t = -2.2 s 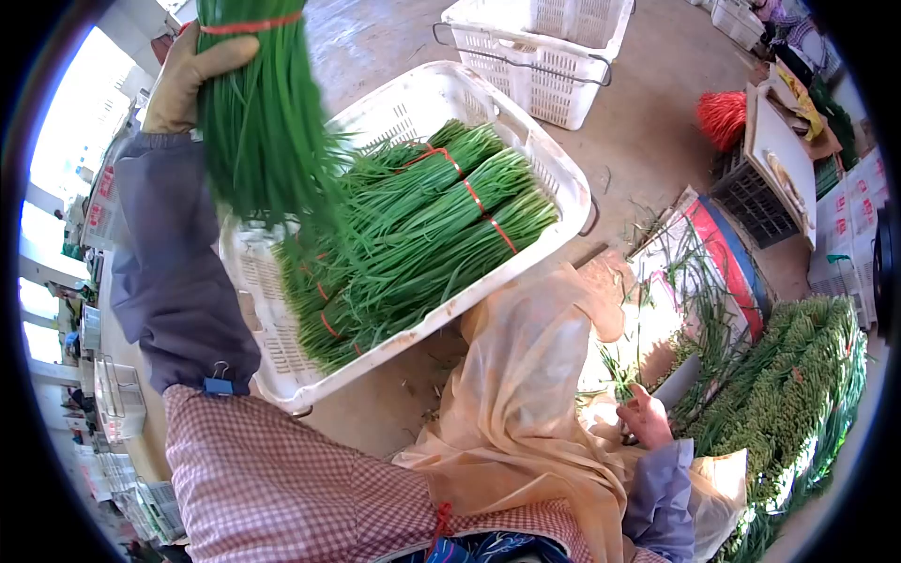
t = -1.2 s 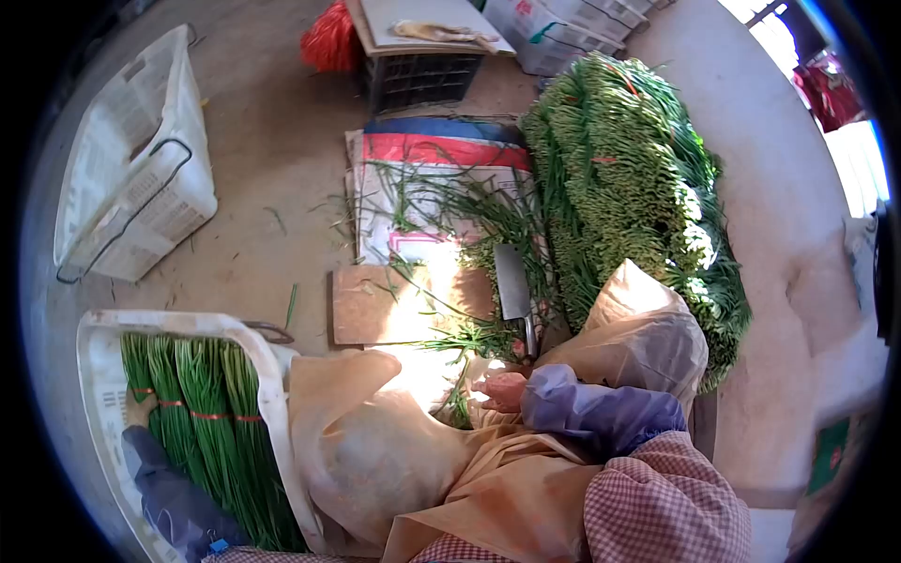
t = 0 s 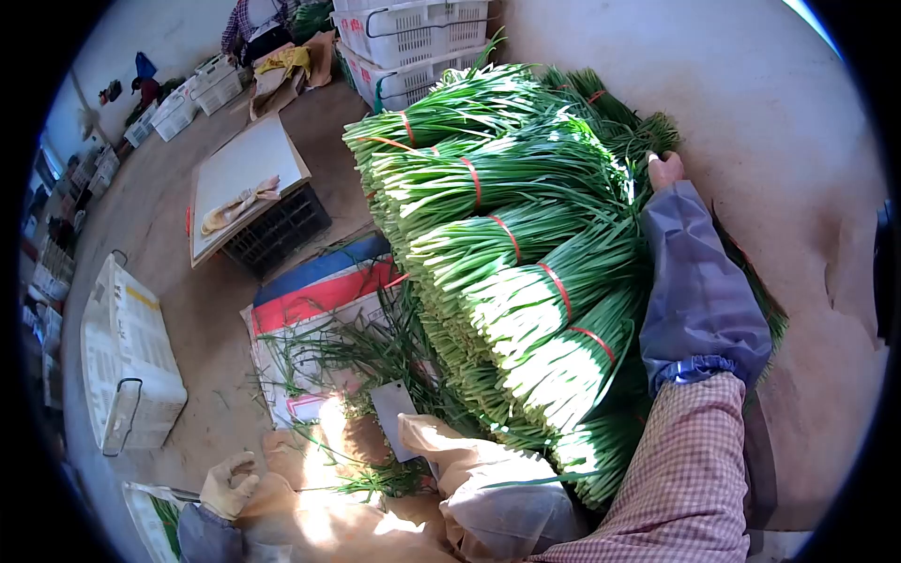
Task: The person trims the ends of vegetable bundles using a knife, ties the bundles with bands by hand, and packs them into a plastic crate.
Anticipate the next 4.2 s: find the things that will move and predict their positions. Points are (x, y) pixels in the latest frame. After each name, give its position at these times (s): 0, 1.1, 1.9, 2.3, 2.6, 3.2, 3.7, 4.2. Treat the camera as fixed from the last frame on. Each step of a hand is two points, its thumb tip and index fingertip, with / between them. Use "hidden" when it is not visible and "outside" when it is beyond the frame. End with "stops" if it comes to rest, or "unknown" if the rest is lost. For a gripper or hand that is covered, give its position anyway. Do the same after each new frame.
banded bundle of green chives: (650, 148) (751, 560) outside outside (211, 560) outside outside outside
left hand: (257, 481)/(249, 459) (268, 497)/(327, 430) outside/(193, 549) outside unknown

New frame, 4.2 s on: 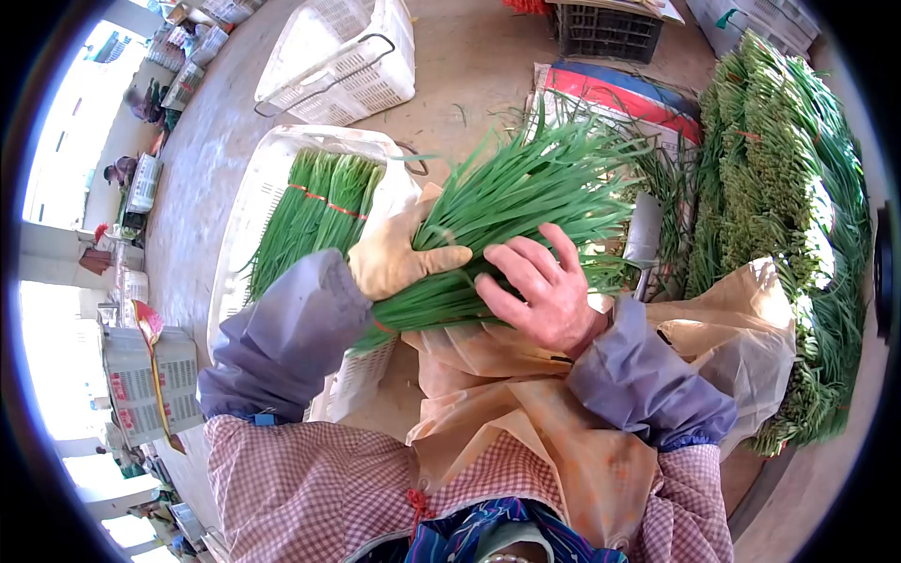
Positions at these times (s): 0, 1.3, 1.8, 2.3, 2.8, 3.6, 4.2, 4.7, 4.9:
banded bundle of green chives: (472, 239) (484, 243) (485, 240) (494, 229) (480, 230) (463, 231) stops
left hand: (467, 259)/(464, 217) (466, 237)/(460, 211) (476, 229)/(474, 214) (483, 235)/(471, 206) (461, 214)/(460, 201) (444, 226)/(435, 195) (438, 220)/(434, 194) (444, 224)/(435, 192) (447, 229)/(437, 194)
right hand: (506, 298)/(489, 277) (639, 214)/(636, 198) (507, 273)/(513, 258) (506, 275)/(507, 272) (500, 287)/(512, 237) (484, 288)/(470, 264) (496, 292)/(485, 266) (505, 237)/(503, 233) (505, 216)/(498, 227)

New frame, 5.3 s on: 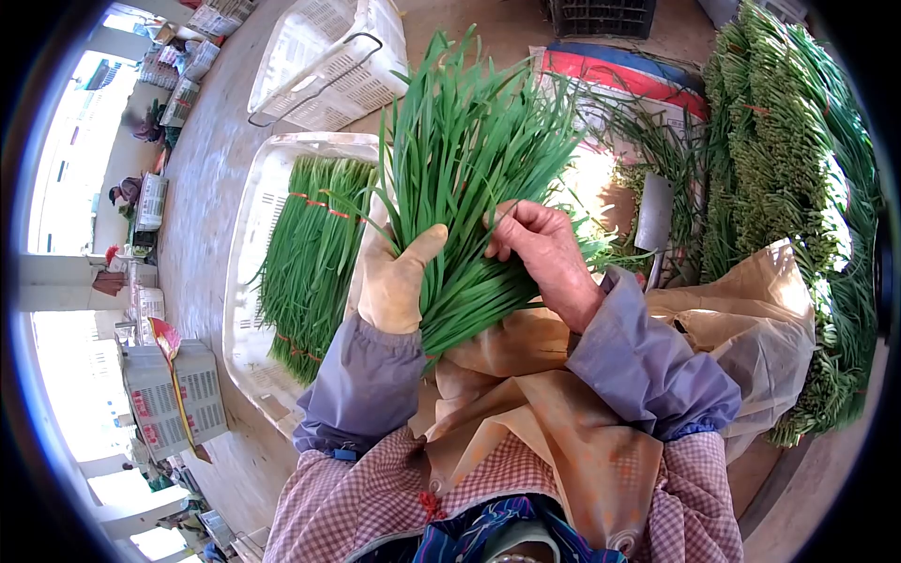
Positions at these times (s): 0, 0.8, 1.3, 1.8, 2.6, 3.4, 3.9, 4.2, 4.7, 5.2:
banded bundle of green chives: (459, 236) (477, 237) (470, 240) (496, 265) (495, 283) (476, 240) (502, 273) (504, 292) (502, 303) (491, 301)
left hand: (441, 237)/(423, 198) (446, 231)/(441, 219) (442, 232)/(438, 210) (482, 332)/(447, 223) (445, 353)/(431, 262) (433, 308)/(417, 216) (442, 326)/(445, 255) (451, 329)/(471, 275) (465, 337)/(487, 286) (463, 339)/(488, 288)
right hand: (492, 215)/(487, 235) (600, 229)/(602, 224) (496, 295)/(486, 267) (561, 245)/(524, 229) (612, 292)/(612, 298) (715, 225)/(711, 214) (643, 278)/(621, 291) (734, 264)/(754, 236) (598, 183)/(593, 185) (683, 162)/(683, 150)

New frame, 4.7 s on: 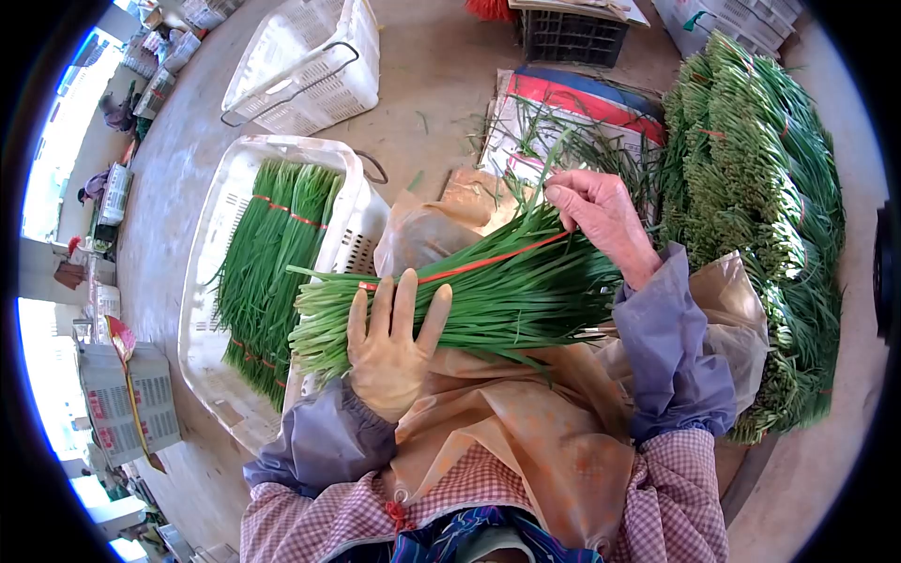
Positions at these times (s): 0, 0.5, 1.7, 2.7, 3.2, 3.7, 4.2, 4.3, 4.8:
banded bundle of green chives: (458, 303) (447, 301) (449, 208) (494, 201) (485, 198) (476, 192) (476, 212) (476, 210) (472, 222)
steel cleaver: (608, 229) (608, 229) (608, 229) (608, 229) (608, 229) (608, 229) (606, 235) (606, 236) (578, 188)
left hand: (422, 335)/(444, 285) (420, 337)/(445, 288) (412, 199)/(466, 148) (472, 186)/(505, 149) (513, 198)/(514, 176) (497, 186)/(499, 171) (511, 230)/(508, 181) (525, 231)/(519, 176) (523, 231)/(519, 183)
right hand: (552, 194)/(547, 196) (632, 177)/(632, 166) (518, 226)/(534, 192) (700, 158)/(691, 169) (470, 258)/(469, 244) (473, 274)/(470, 258) (605, 270)/(617, 254) (607, 273)/(621, 261) (581, 228)/(585, 222)

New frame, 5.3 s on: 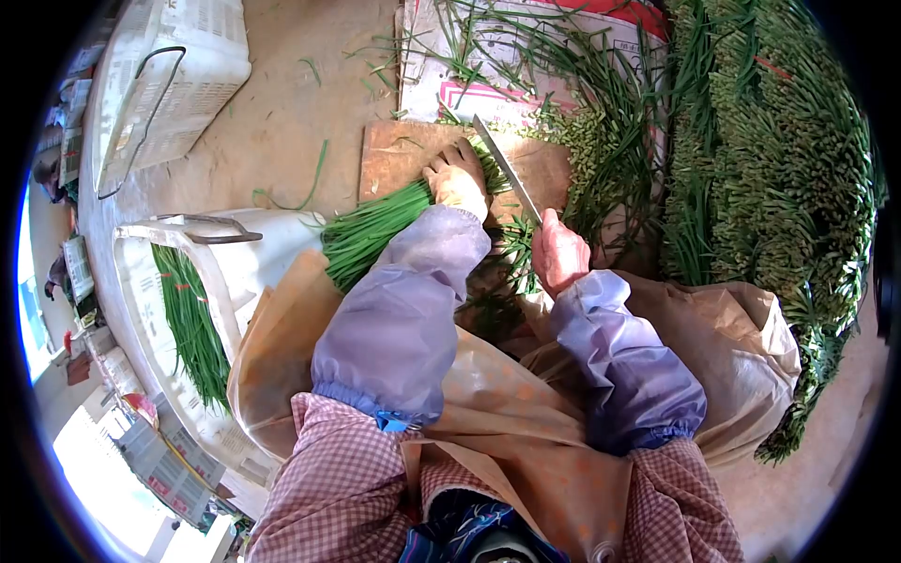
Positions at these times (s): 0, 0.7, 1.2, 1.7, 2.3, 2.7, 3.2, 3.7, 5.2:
banded bundle of green chives: (405, 211) (407, 205) (405, 206) (403, 205) (466, 194) (497, 395) (434, 498) outside (458, 481)
steel cleaver: (508, 172) (502, 147) (487, 125) (485, 131) (592, 175) (608, 411) stops
left hand: (480, 192)/(453, 143) (470, 177)/(460, 153) (471, 180)/(462, 154) (471, 189)/(458, 154) (492, 196)/(457, 142) (541, 482)/(461, 300) (470, 525)/(389, 446) outside/(400, 518) (492, 500)/(447, 429)
right hand: (542, 233)/(546, 229) (528, 206)/(531, 203) (509, 182)/(511, 178) (505, 184)/(508, 177) (555, 212)/(593, 163) (496, 395)/(492, 320) outside outside outside

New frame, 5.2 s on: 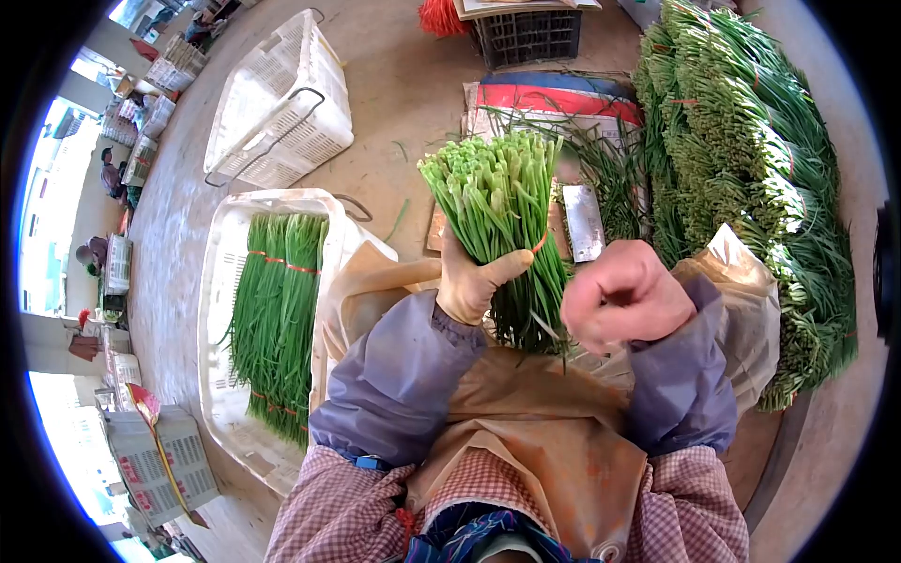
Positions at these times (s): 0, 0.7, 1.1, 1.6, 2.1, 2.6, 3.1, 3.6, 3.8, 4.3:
banded bundle of green chives: (510, 251) (518, 251) (518, 244) (532, 239) (522, 246) (518, 227) (512, 231) (514, 227) (523, 226) (527, 218)
left hand: (530, 259)/(506, 198) (546, 255)/(506, 192) (545, 251)/(499, 198) (558, 250)/(501, 189) (546, 254)/(513, 190) (564, 262)/(515, 187) (551, 245)/(483, 180) (529, 227)/(499, 183) (540, 237)/(492, 185) (546, 235)/(486, 180)
right hand: (582, 332)/(579, 333) (581, 310)/(575, 312) (575, 212)/(575, 231) (580, 293)/(589, 286) (514, 296)/(544, 211) (516, 274)/(561, 208) (562, 218)/(557, 180) (561, 209)/(547, 202) (653, 156)/(635, 142) (559, 285)/(571, 231)

